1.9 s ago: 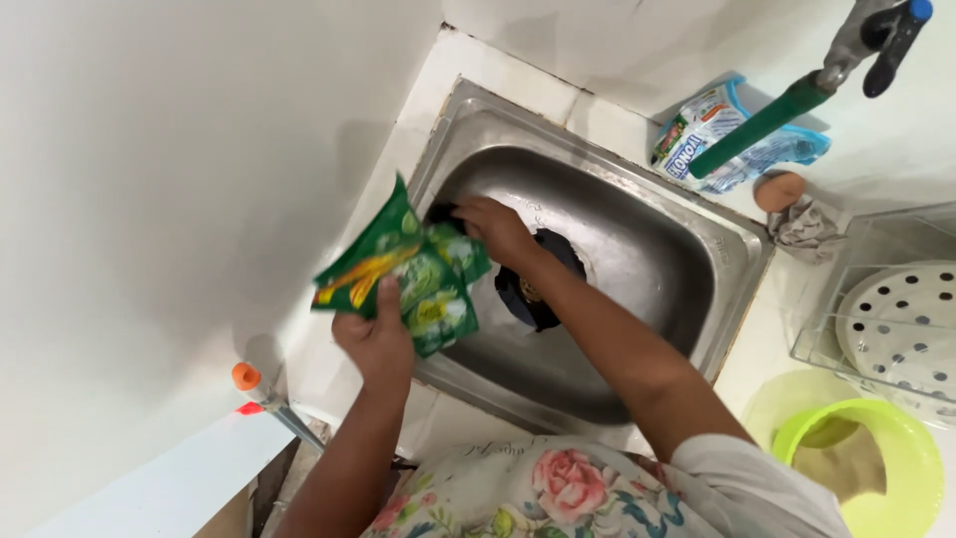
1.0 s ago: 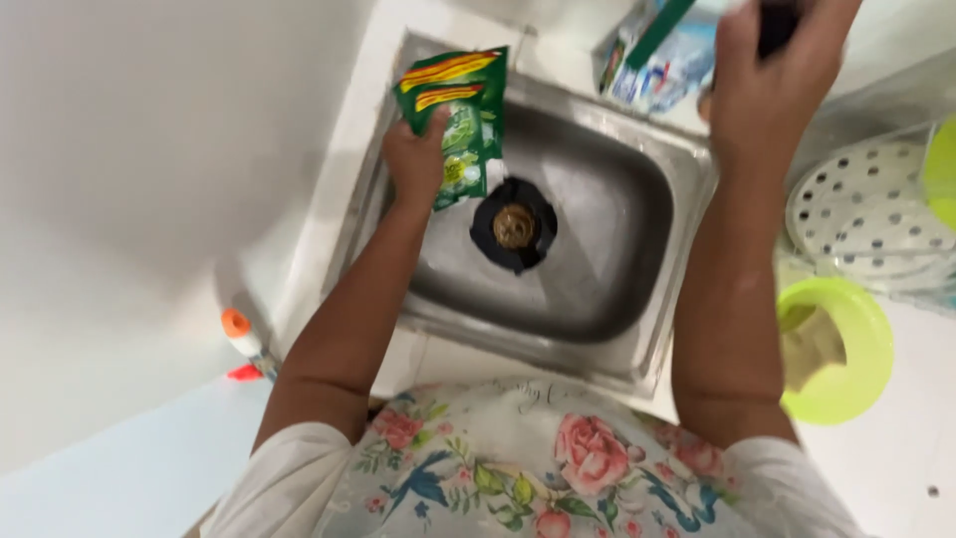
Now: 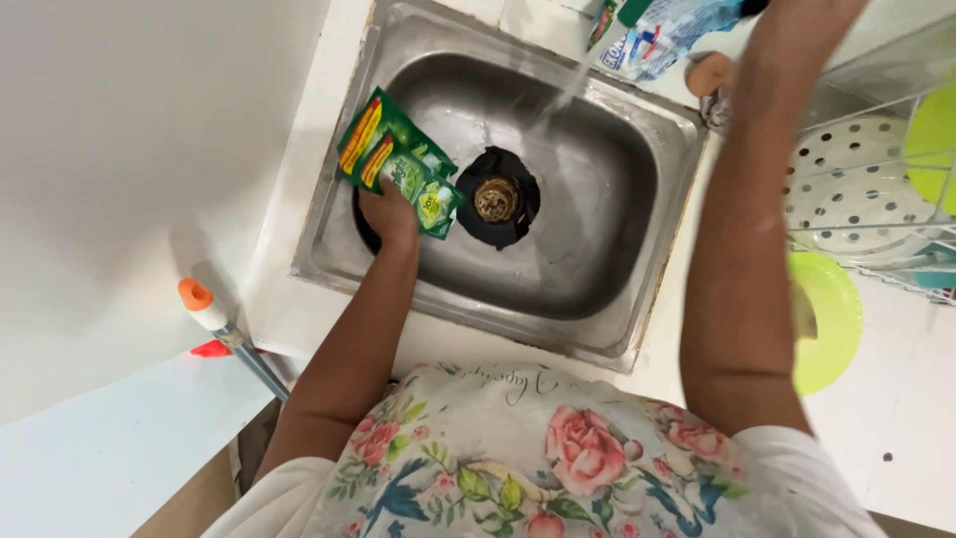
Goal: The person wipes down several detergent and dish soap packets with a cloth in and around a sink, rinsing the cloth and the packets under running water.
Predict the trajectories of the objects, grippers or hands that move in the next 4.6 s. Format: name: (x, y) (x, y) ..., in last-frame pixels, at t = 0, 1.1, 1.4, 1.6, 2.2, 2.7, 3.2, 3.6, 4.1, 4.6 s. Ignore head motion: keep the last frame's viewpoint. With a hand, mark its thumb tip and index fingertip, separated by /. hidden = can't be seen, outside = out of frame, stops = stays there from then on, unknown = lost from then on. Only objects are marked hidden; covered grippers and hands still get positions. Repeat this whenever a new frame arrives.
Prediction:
small green Sunlight dish soap pouch: (411, 187) (429, 189) (491, 163) (508, 157) (511, 164) (500, 158) (498, 153) (483, 149) (478, 134) (489, 140)
large green Sunlight dish soap pouch: (385, 138) (435, 120) stops
black cloth: (751, 6) (524, 136) (532, 138) (535, 151) (518, 150) (504, 148) (521, 164) (521, 159) (512, 168) (541, 146)
left hand: (382, 175)/(379, 168) (410, 184)/(406, 186) (473, 142)/(469, 146) (495, 117)/(494, 123) (494, 141)/(511, 145) (493, 152)/(510, 155) (482, 148)/(504, 148) (463, 144)/(487, 136) (453, 129)/(479, 120) (455, 125)/(481, 120)
right hand: outside (532, 96)/(525, 112) (546, 93)/(527, 121) (519, 133)/(520, 123) (531, 148)/(540, 103) (498, 149)/(499, 134) (513, 168)/(512, 154) (517, 161)/(517, 151) (517, 169)/(510, 161) (544, 132)/(540, 124)

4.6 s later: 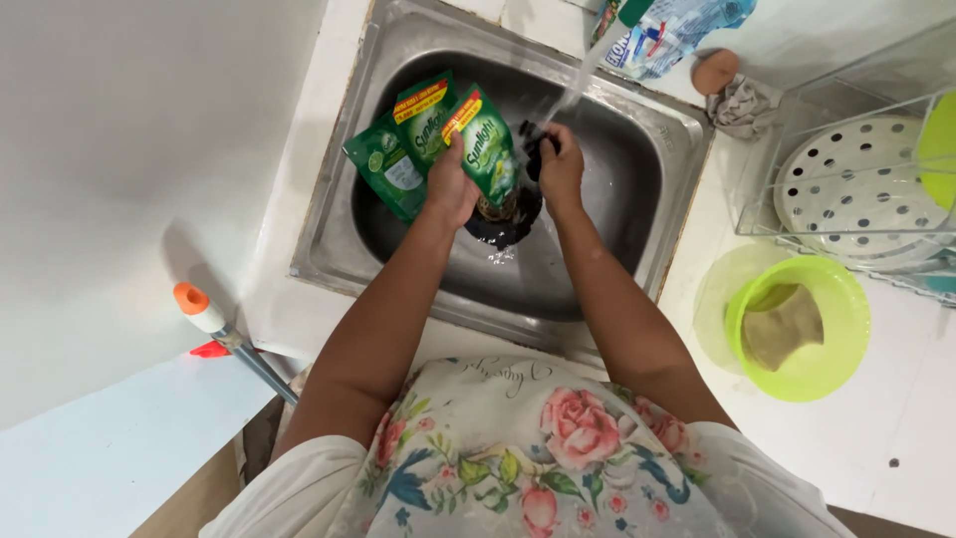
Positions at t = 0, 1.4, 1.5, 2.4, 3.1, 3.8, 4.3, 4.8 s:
small green Sunlight dish soap pouch: (485, 146) (472, 146) (480, 150) (502, 143) (481, 137) (474, 148) stops
black cloth: (538, 152) (495, 156) (506, 145) hidden (510, 141) (517, 191) (506, 191) (509, 193)
left hand: (452, 131)/(478, 126) (472, 143)/(499, 147) (474, 146)/(500, 149) (478, 137)/(505, 149) (459, 133)/(485, 125) (441, 140)/(470, 131) stops
right hand: (541, 138)/(537, 130) (500, 170)/(499, 138) (507, 158)/(506, 132) (494, 171)/(477, 153) (503, 150)/(514, 123) (516, 147)/(503, 157) (501, 152)/(492, 156) (504, 158)/(495, 156)

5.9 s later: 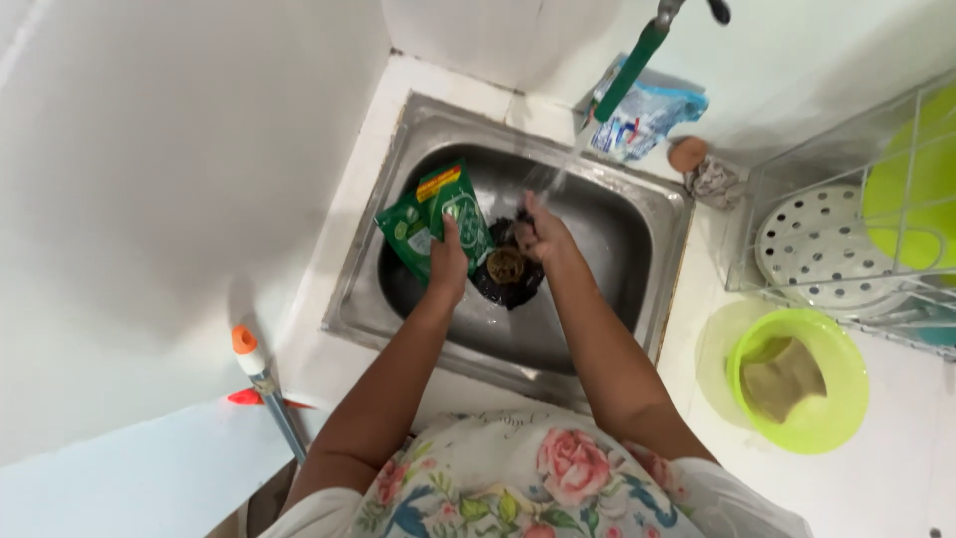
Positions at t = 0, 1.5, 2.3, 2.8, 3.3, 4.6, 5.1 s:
small green Sunlight dish soap pouch: (465, 229) (472, 245) (505, 259) (485, 265) (483, 274) hidden hidden
black cloth: (523, 227) hidden (528, 280) (528, 254) (502, 248) (549, 261) (550, 267)
left hand: (446, 218)/(460, 225) (478, 221)/(466, 232) (477, 216)/(487, 223) (479, 230)/(486, 235) (473, 234)/(473, 235) unknown
right hand: (528, 194)/(521, 204) (570, 209)/(566, 183) (523, 270)/(524, 261) (533, 271)/(537, 244) (494, 249)/(496, 239) (540, 265)/(542, 253) (541, 269)/(542, 260)

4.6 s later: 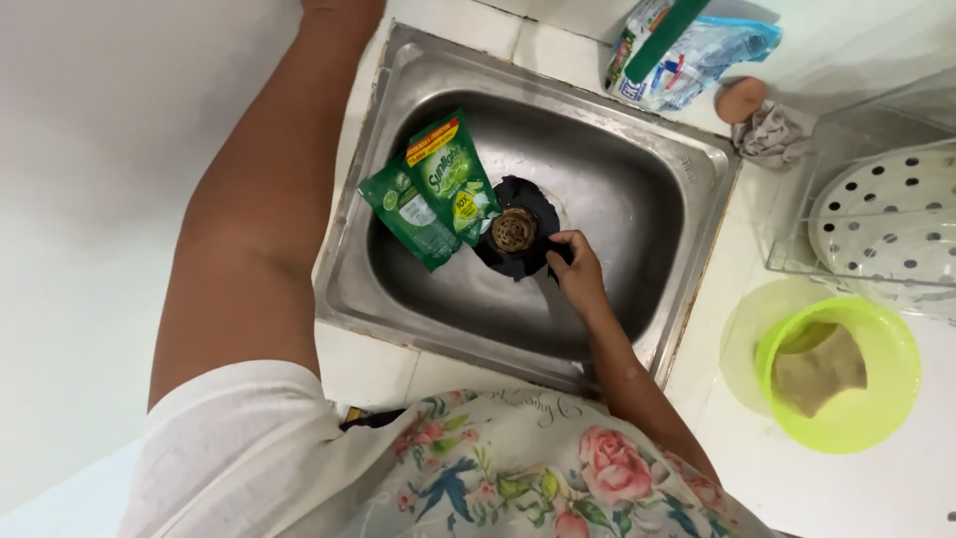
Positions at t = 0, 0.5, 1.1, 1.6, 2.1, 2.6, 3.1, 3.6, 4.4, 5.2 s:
large green Sunlight dish soap pouch: (453, 176) (453, 176) (453, 176) (479, 212) (525, 274) (538, 261) (515, 240) (504, 190) (496, 184) (513, 213)
black cloth: (559, 251) (559, 257) (548, 268) (539, 279) (554, 263) (573, 247) (554, 231) (481, 209) (492, 190) (493, 162)
right hand: (549, 254)/(552, 243) (549, 258)/(551, 249) (541, 262)/(544, 251) (547, 270)/(543, 262) (543, 255)/(539, 246) (566, 235)/(561, 236) (563, 214)/(567, 199) (484, 238)/(484, 199) (489, 230)/(491, 184) (503, 203)/(489, 164)

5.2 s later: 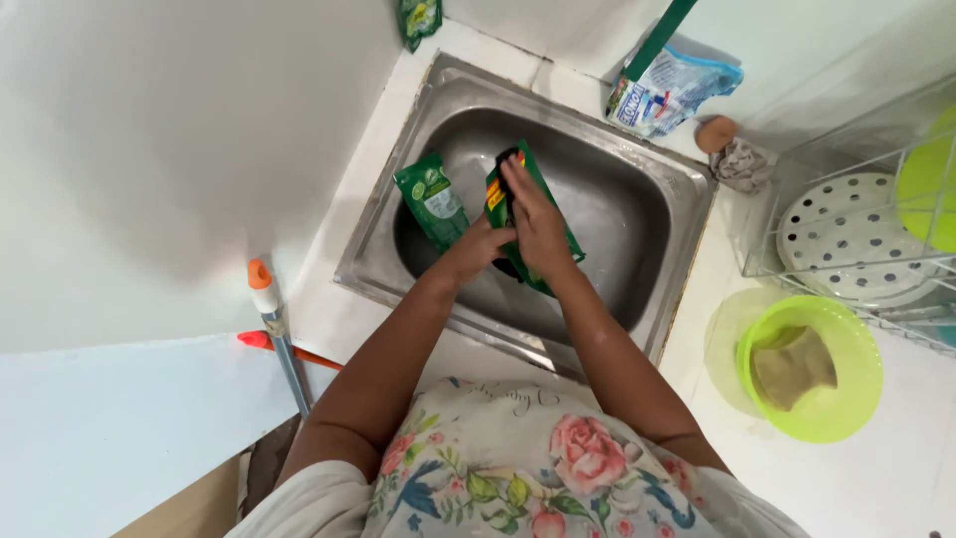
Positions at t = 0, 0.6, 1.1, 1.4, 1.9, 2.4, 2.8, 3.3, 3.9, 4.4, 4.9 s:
large green Sunlight dish soap pouch: (526, 214) (520, 180) (520, 197) (513, 177) (506, 176) (507, 178) (508, 180) (520, 180) (533, 187) (506, 171) (516, 160)
black cloth: (508, 161) (528, 187) (552, 196) (550, 181) (525, 182) (508, 221) (523, 212) (547, 181) (580, 233) (535, 210) (516, 172)
left hand: (515, 234)/(523, 206) (505, 197)/(514, 189) (501, 183)/(515, 181) (513, 196)/(524, 189) (494, 190)/(515, 185) (482, 181)/(503, 180) (483, 182)/(505, 180) (498, 181)/(519, 182) (507, 179)/(523, 186) (512, 190)/(530, 184) (499, 184)/(528, 176)
right hand: (516, 203)/(503, 163) (527, 226)/(520, 188) (544, 194)/(553, 164) (537, 184)/(563, 159) (523, 207)/(517, 186) (524, 243)/(507, 236) (543, 231)/(525, 224) (554, 200)/(545, 185) (590, 222)/(578, 211) (530, 240)/(534, 211) (523, 214)/(524, 175)

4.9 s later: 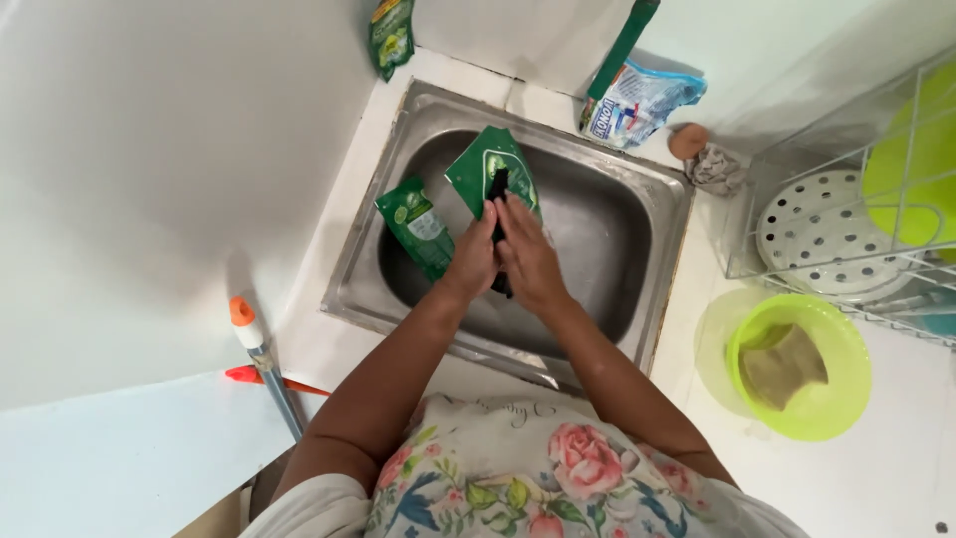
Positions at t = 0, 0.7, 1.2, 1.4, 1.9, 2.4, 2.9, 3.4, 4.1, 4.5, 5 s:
large green Sunlight dish soap pouch: (497, 179) (512, 219) (515, 200) (515, 198) (503, 223) (500, 204) (471, 191) (462, 179) (468, 187) (473, 187) (484, 203)
black cloth: (497, 191) (534, 164) (473, 198) (486, 191) (524, 168) (534, 240) (523, 204) (518, 218) (522, 230) (511, 203) (531, 207)
left hand: (482, 204)/(510, 195) (503, 217)/(521, 206) (468, 208)/(522, 210) (472, 206)/(519, 204) (485, 210)/(519, 208) (460, 190)/(499, 187) (464, 205)/(484, 192) (440, 190)/(472, 174) (445, 197)/(473, 181) (460, 205)/(490, 194) (463, 205)/(490, 192)
right hand: (506, 231)/(505, 194) (534, 200)/(536, 159) (494, 236)/(479, 211) (497, 241)/(489, 209) (528, 199)/(528, 170) (548, 220)/(522, 211) (526, 223)/(528, 200) (500, 261)/(522, 222) (517, 258)/(523, 227) (503, 256)/(510, 218) (526, 238)/(536, 204)

